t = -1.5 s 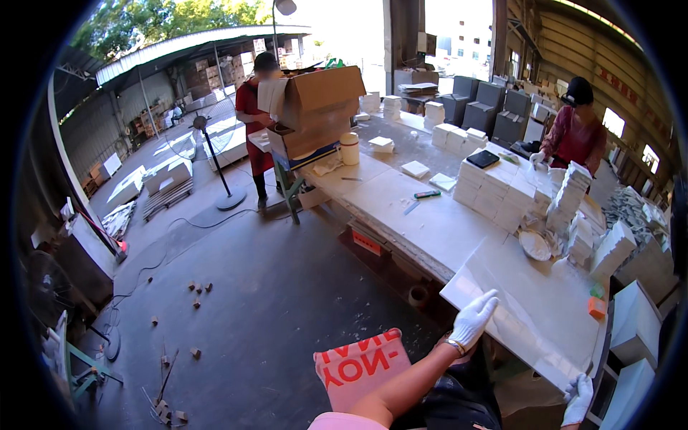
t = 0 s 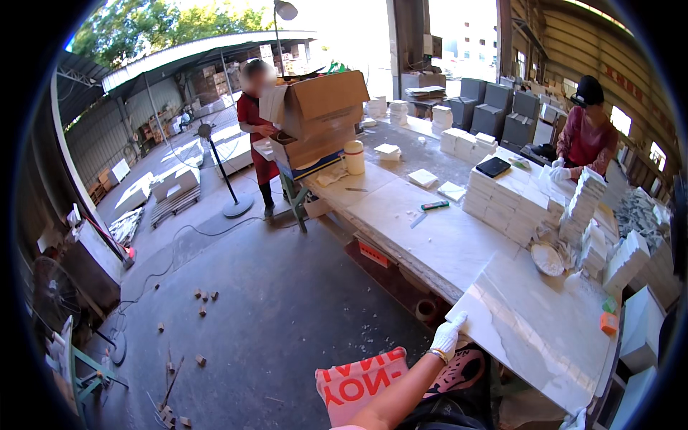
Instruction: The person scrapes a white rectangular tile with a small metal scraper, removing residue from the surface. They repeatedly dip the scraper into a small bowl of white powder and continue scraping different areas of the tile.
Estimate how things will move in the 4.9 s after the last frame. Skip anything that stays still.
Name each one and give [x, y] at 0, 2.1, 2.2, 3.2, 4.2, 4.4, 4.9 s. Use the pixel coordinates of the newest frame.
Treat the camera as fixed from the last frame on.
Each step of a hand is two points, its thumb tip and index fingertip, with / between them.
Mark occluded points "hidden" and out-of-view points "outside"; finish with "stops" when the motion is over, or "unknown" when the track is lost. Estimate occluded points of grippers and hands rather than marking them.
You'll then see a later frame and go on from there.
left hand: [464, 313]/[468, 321] [438, 312]/[448, 321] [438, 312]/[448, 321] [440, 314]/[449, 323] [448, 315]/[460, 326] [448, 313]/[460, 324] [448, 308]/[457, 318]
right hand: [584, 410]/[578, 409] [571, 416]/[567, 416] [571, 415]/[568, 415] [571, 416]/[567, 415] [580, 412]/[577, 408] stops

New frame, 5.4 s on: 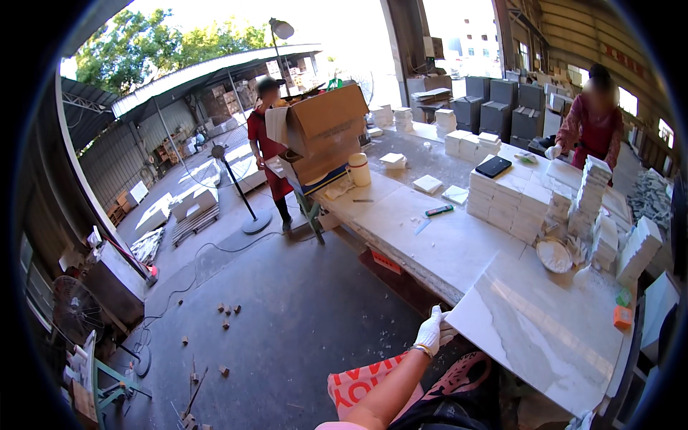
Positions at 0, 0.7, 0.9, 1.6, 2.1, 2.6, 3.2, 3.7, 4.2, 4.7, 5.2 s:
large white marble tile: [542, 331] [542, 328] [541, 326] [542, 328] [537, 329] [534, 344] stops
small metal scraper: hidden hidden hidden hidden hidden hidden hidden hidden [615, 393] [619, 362] [615, 367]
left hand: [437, 306]/[455, 314] [448, 305]/[461, 318] [447, 305]/[462, 318] [445, 306]/[461, 317] [499, 305]/[489, 290] [540, 329]/[540, 304] [549, 319]/[547, 296] [548, 320]/[546, 298] [535, 313]/[538, 289] stops
right hand: [591, 413]/[590, 410] [592, 412]/[593, 406] [591, 412]/[591, 406] [591, 413]/[591, 407] [591, 412]/[590, 407] [589, 421]/[586, 415] [603, 412]/[599, 413] [607, 399]/[602, 400] [612, 398]/[605, 400] [618, 368]/[611, 369] [613, 371]/[607, 372]

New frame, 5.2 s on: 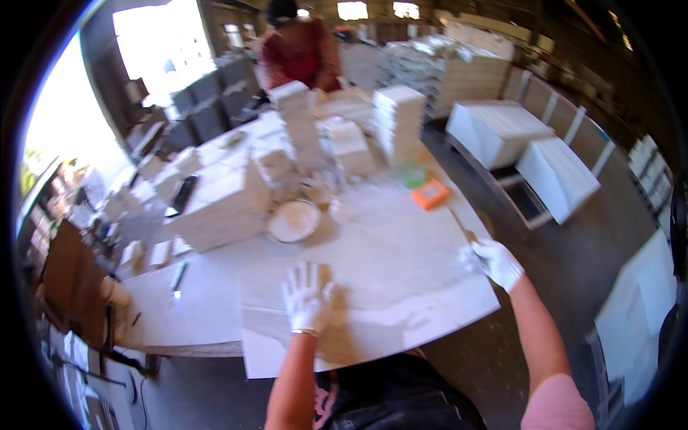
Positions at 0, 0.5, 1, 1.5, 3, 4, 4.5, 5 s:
small metal scraper: [472, 239] [470, 240] [480, 225] [470, 230] [477, 266] [467, 258] [471, 258] [474, 263]
left hand: [331, 286]/[313, 265] [338, 281]/[318, 262] [343, 278]/[322, 260] [338, 279]/[317, 260] [324, 285]/[309, 263] unknown
right hand: [475, 242]/[467, 249] [475, 244]/[471, 251] [481, 230]/[480, 238] [472, 237]/[465, 244] [482, 274]/[474, 262] [475, 263]/[467, 254] [480, 264]/[471, 254] [485, 270]/[475, 262]

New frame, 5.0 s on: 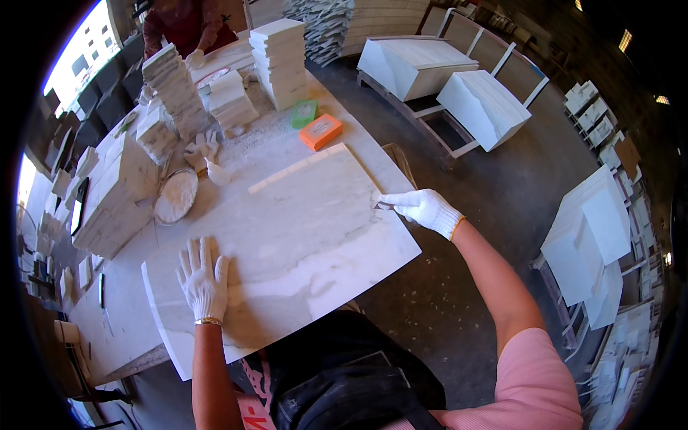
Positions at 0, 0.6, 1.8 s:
small metal scraper: [385, 205] [427, 227] hidden
right hand: [399, 212]/[387, 204] [434, 239]/[425, 223] [414, 213]/[400, 214]

